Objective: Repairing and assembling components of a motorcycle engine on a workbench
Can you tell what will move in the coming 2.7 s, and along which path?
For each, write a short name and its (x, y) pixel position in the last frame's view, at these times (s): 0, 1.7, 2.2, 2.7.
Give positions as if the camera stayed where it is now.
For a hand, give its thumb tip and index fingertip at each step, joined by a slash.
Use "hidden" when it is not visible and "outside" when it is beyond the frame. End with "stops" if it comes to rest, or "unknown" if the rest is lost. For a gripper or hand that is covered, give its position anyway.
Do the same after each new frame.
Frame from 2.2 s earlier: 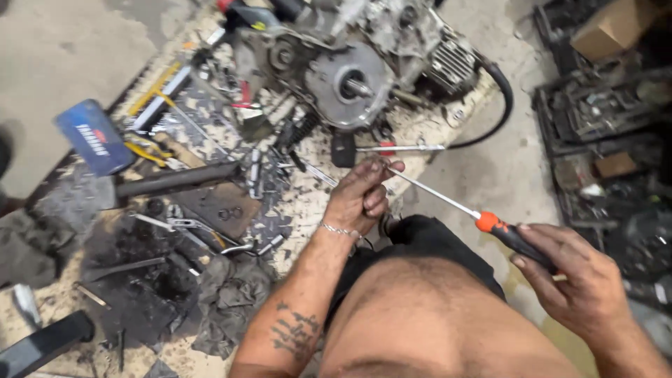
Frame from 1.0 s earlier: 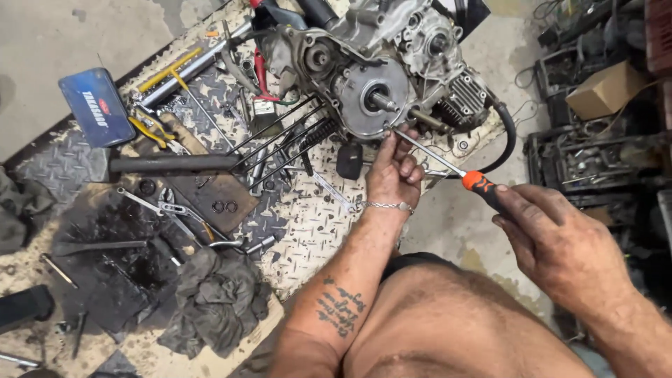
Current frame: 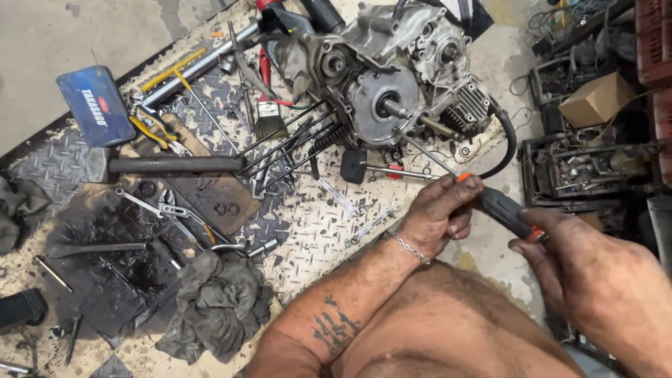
screwdriver with black and orange handle: (464, 182) (480, 185) (472, 179) (467, 180)
left hand: (474, 182)/(476, 190) (480, 172)/(481, 185) (485, 188)/(495, 181) (486, 195)/(499, 181)
right hand: (519, 252)/(529, 212) (570, 208)/(586, 191) (535, 232)/(557, 211) (524, 221)/(547, 223)

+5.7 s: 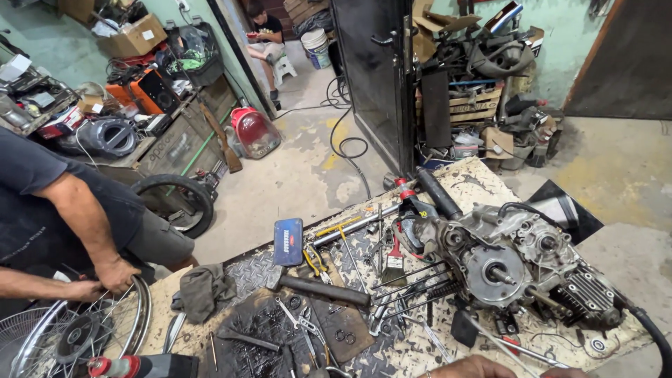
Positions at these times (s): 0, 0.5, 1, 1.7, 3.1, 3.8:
screwdriver with black and orange handle: hidden (530, 377) outside (562, 346) (544, 294) (567, 314)

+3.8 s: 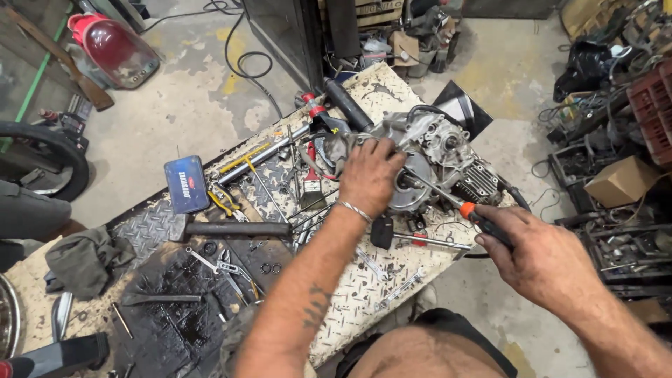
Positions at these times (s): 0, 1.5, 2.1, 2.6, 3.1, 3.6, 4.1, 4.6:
screwdriver with black and orange handle: (466, 210) (469, 228) (479, 207) (468, 196) (468, 183) (447, 177) (453, 184) (454, 184)
left hand: (386, 184)/(401, 163) (391, 153)/(393, 147) (430, 218)/(436, 211) (442, 182)/(447, 187) (431, 169)/(434, 173) (418, 166)/(428, 167) (450, 170)/(451, 173) (442, 170)/(456, 167)
right hand: (480, 241)/(477, 205) (482, 248)/(482, 226) (501, 233)/(502, 210) (490, 220)/(483, 198) (488, 211)/(476, 180) (484, 213)/(498, 168) (510, 229)/(492, 186) (496, 208)/(522, 186)

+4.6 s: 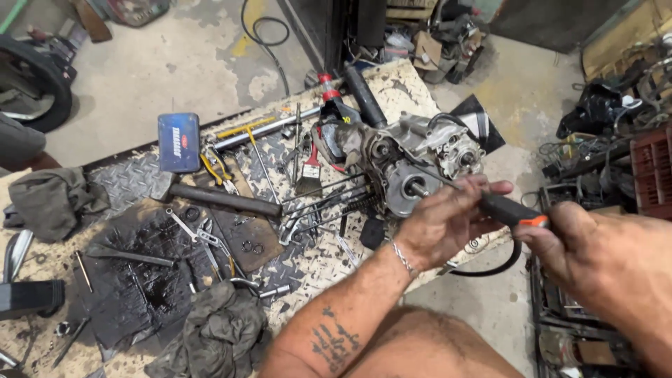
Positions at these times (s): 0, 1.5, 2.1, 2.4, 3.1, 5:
screwdriver with black and orange handle: (478, 198) (478, 198) (484, 193) (492, 203) (480, 193) (477, 193)
left hand: (468, 182)/(483, 181) (471, 185)/(469, 188) (554, 226)/(540, 178) (543, 246)/(539, 213) (529, 234)/(511, 226) (547, 232)/(522, 158)
right hand: (519, 234)/(550, 216) (517, 255)/(505, 203) (526, 237)/(538, 191) (511, 234)/(538, 222) (571, 216)/(491, 172) (536, 243)/(512, 238)

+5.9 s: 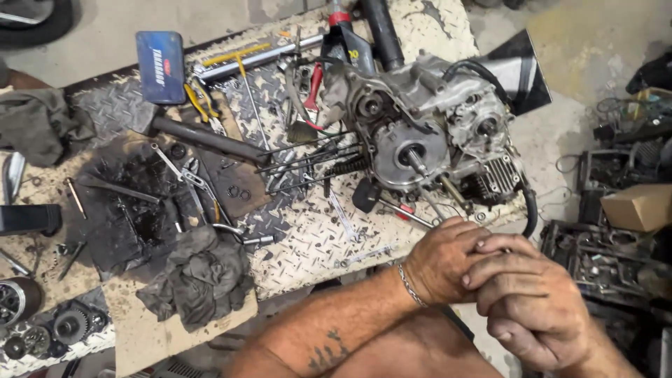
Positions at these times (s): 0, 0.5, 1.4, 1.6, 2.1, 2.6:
screwdriver with black and orange handle: (454, 233) (448, 226) (441, 220) (439, 221) (446, 229) (444, 224)
left hand: (509, 272)/(503, 256) (503, 279)/(499, 257) (496, 259)/(488, 254) (484, 279)/(498, 263) (493, 276)/(493, 282) (482, 307)/(500, 277)
right hand: (496, 329)/(491, 326) (494, 324)/(488, 324) (479, 317)/(446, 295) (461, 315)/(418, 290) (477, 308)/(438, 282) (489, 319)/(450, 270)

